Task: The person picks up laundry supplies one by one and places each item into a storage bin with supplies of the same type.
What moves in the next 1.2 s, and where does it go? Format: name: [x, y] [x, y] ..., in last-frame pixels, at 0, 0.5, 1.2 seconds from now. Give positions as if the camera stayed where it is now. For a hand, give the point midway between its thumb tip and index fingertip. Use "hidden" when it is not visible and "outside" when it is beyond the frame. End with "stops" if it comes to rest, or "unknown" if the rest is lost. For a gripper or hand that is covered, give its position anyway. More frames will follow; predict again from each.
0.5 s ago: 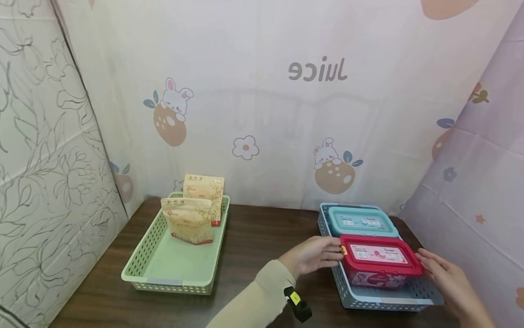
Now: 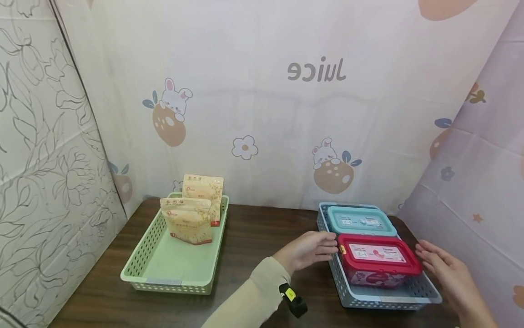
left hand: [344, 238] [333, 232] [306, 218]
right hand: [432, 244] [412, 236] [370, 222]

